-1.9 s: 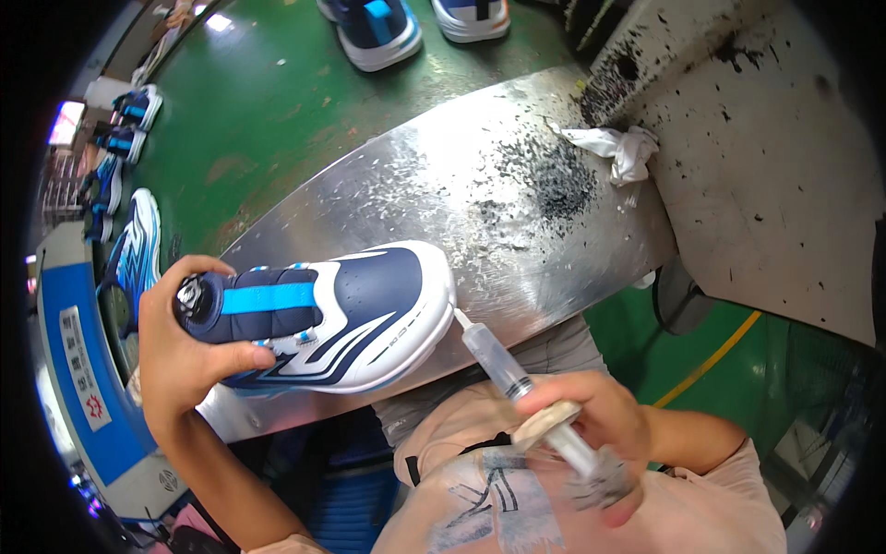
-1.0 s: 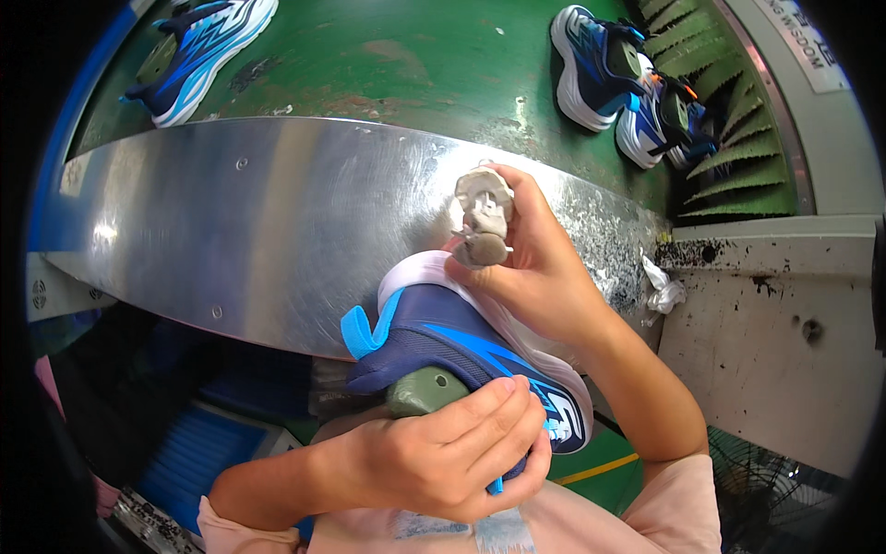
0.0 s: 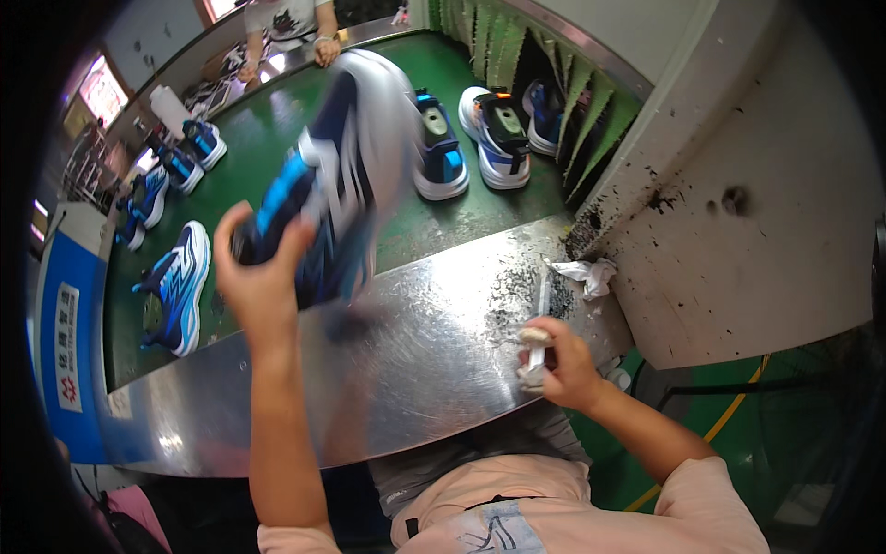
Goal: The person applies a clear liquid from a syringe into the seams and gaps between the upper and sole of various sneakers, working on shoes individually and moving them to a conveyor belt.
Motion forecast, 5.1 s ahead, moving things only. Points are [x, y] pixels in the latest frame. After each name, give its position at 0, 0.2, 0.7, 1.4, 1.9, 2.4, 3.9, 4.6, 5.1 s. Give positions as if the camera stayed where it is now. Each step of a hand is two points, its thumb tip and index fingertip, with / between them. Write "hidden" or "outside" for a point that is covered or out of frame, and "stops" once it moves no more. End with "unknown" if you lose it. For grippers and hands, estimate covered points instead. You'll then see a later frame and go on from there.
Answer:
clear syringe with taped grips: [537, 337] [514, 344] [519, 353] [518, 341] [531, 344] [552, 359] [242, 381] [240, 388] [343, 424]
navy, blue and white sneaker: [332, 187] [348, 167] [369, 165] stops
navy, blue and white sneaker: [177, 288] [177, 288] [172, 287] [178, 294] [309, 373] [341, 381] [339, 434] [341, 431] [333, 436]
left hand: [312, 230]/[255, 206] [345, 172]/[336, 154] [173, 309]/[147, 303] [178, 307]/[169, 304] [344, 472]/[282, 416] [321, 429]/[333, 372] [410, 502]/[412, 480] [411, 508]/[409, 487] [400, 504]/[405, 486]
right hand: [530, 358]/[528, 323] [524, 365]/[514, 335] [517, 371]/[512, 344] [511, 367]/[513, 337] [506, 395]/[521, 337] [535, 437]/[540, 343] [214, 270]/[226, 373] [165, 317]/[240, 371] [340, 423]/[350, 404]

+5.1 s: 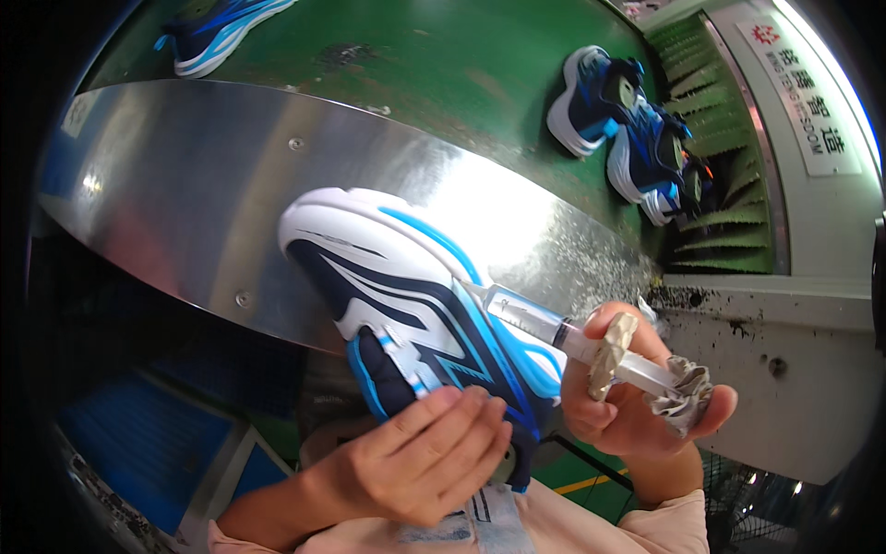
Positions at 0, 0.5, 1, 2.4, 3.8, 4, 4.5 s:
clear syringe with taped grips: [595, 352] [618, 427] [617, 412] [644, 411] [568, 378] [591, 381] [652, 427]
navy, blue and white sneaker: [422, 325] [434, 338] [469, 348] [645, 376] [391, 357] [413, 367] [421, 379]
left hand: [476, 453]/[494, 432] [464, 433]/[488, 418] [501, 431]/[494, 391] [599, 326]/[606, 261] [426, 438]/[447, 444] [421, 439]/[435, 449] [395, 434]/[401, 446]
right hand: [775, 380]/[557, 320] [733, 457]/[598, 409] [702, 425]/[607, 401] [682, 452]/[609, 379] [745, 370]/[510, 342] [743, 388]/[547, 363] [752, 449]/[631, 415]

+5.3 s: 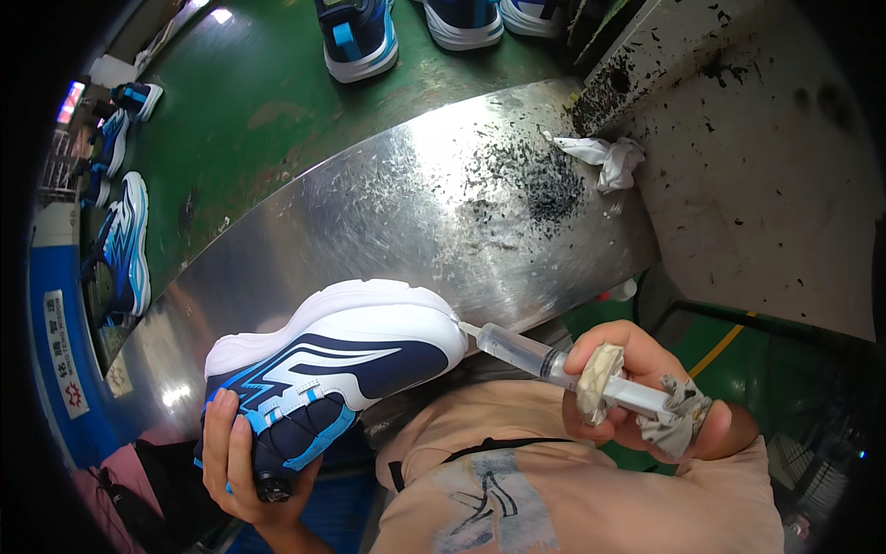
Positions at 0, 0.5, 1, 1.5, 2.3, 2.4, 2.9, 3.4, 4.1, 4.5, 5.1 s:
clear syringe with taped grips: [581, 374] [548, 356] [568, 346] [527, 252] [521, 261] [516, 258] [531, 254] [607, 281] [571, 272] [517, 281] [149, 376]
navy, blue and white sneaker: [332, 374] [314, 313] [302, 292] [276, 57] stops
navy, blue and white sneaker: [122, 249] [122, 249] [122, 249] [122, 249] [140, 237] [141, 230] [214, 318] [270, 302] [278, 351] [296, 379] [308, 381]
left hand: [312, 441]/[239, 415] [264, 372]/[222, 286] [234, 309]/[219, 235] [246, 49]/[247, 33] [134, 235]/[126, 251] [135, 231]/[130, 237] [262, 382]/[196, 362] [243, 376]/[218, 293] [276, 414]/[240, 364] [331, 458]/[310, 433] [353, 484]/[350, 464]
right hand: [748, 421]/[542, 351] [664, 454]/[511, 328] [673, 451]/[533, 297] [495, 349]/[512, 243] [489, 356]/[509, 255] [487, 349]/[507, 248] [500, 344]/[517, 243] [625, 361]/[575, 251] [563, 361]/[570, 239] [703, 384]/[506, 217] [50, 302]/[143, 372]

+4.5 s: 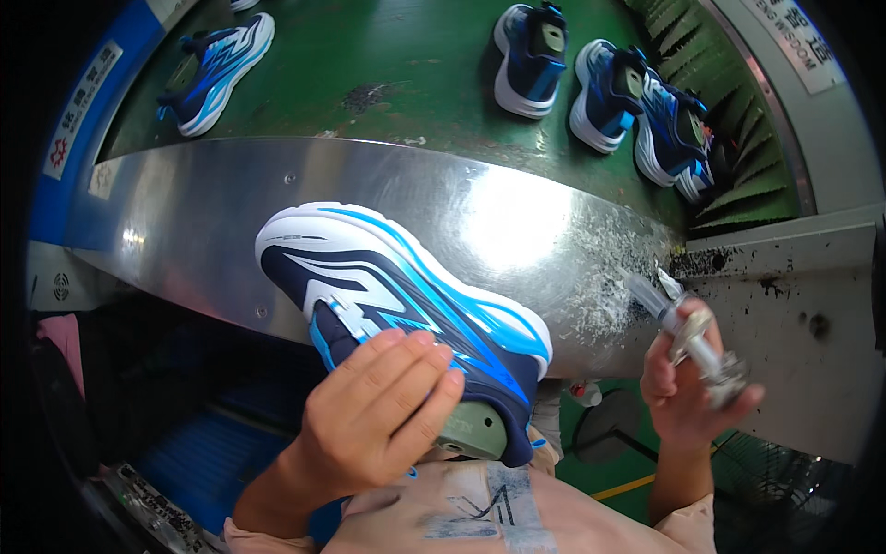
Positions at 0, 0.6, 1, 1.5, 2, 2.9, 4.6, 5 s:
clear syringe with taped grips: [685, 332] [306, 199] [283, 197] [436, 283] [525, 388] [619, 389] [613, 423] [590, 300]
navy, blue and white sneaker: [408, 319] [434, 330] [447, 322] [422, 325] [390, 332] [419, 334] [604, 357] [481, 329]
left hand: [434, 410]/[446, 376] [445, 443]/[458, 422] [443, 444]/[456, 423] [435, 442]/[450, 423] [417, 431]/[430, 419] [441, 421]/[426, 344] [565, 267]/[547, 214] [484, 400]/[537, 347]
right hand: [757, 378]/[677, 301] outside/[277, 186] outside/[269, 187] [738, 232]/[429, 261] [724, 445]/[507, 357] [720, 400]/[587, 379] [674, 469]/[604, 392] [652, 291]/[594, 287]

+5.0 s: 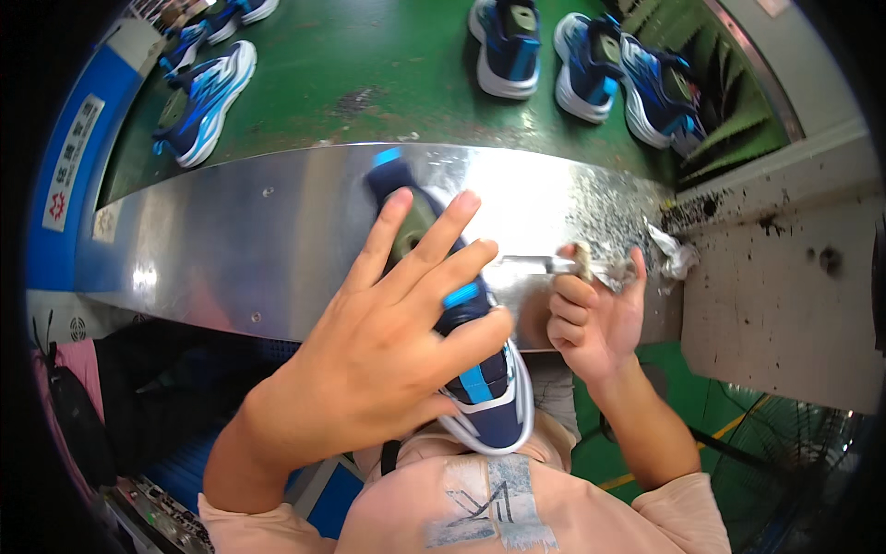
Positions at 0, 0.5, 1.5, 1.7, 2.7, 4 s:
clear syringe with taped grips: [570, 266] [408, 283] [650, 370] [656, 375] [614, 373] [444, 192]
navy, blue and white sneaker: [454, 307] [357, 351] [408, 354] [414, 346] [444, 260] [471, 329]
left hand: [460, 378]/[502, 316] [383, 425]/[384, 436] [369, 405]/[337, 409] [375, 401]/[330, 394] [402, 289]/[366, 168] [527, 407]/[543, 406]
right hand: [637, 248]/[571, 251] [567, 128]/[401, 285] [768, 379]/[635, 357] [763, 383]/[635, 361] [687, 478]/[607, 359] [429, 249]/[428, 166]

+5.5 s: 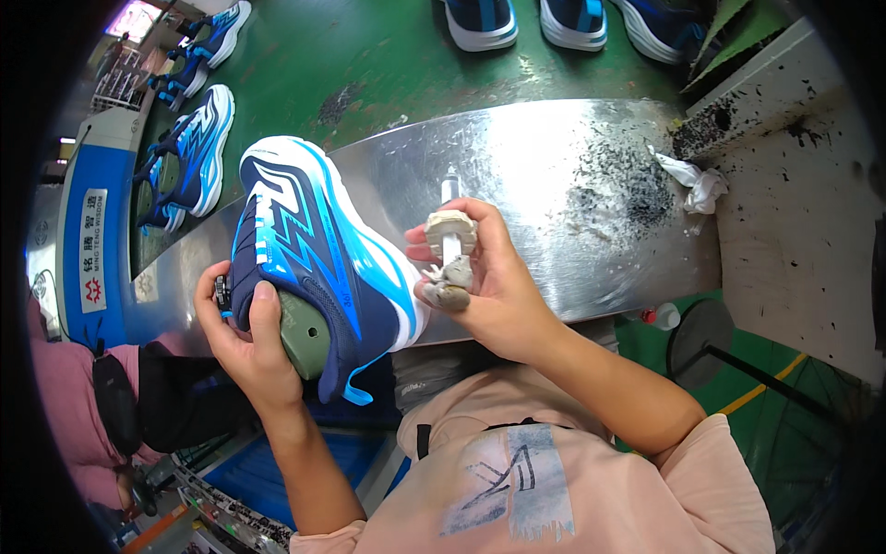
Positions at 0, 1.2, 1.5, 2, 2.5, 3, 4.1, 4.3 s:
clear syringe with taped grips: [450, 238] [410, 228] [552, 221] [623, 229] [611, 235] [603, 234] [604, 229] [629, 231]
navy, blue and white sneaker: [321, 263] [320, 270] [309, 270] [273, 276] [290, 115] [376, 9] stops
navy, blue and white sneaker: [198, 150] [198, 150] [198, 150] [198, 150] [198, 150] [198, 150] [230, 196] [253, 219]
left hand: [257, 284]/[230, 258] [250, 288]/[226, 267] [234, 294]/[214, 271] [201, 231]/[210, 200] [267, 62]/[255, 45] [310, 90]/[283, 55] [231, 235]/[213, 217] [335, 269]/[251, 252]
right hand: [417, 289]/[440, 212] [396, 275]/[401, 205] [511, 244]/[540, 178] [577, 268]/[617, 216] [567, 271]/[602, 221] [562, 270]/[600, 225] [562, 261]/[597, 212] [579, 268]/[628, 206]

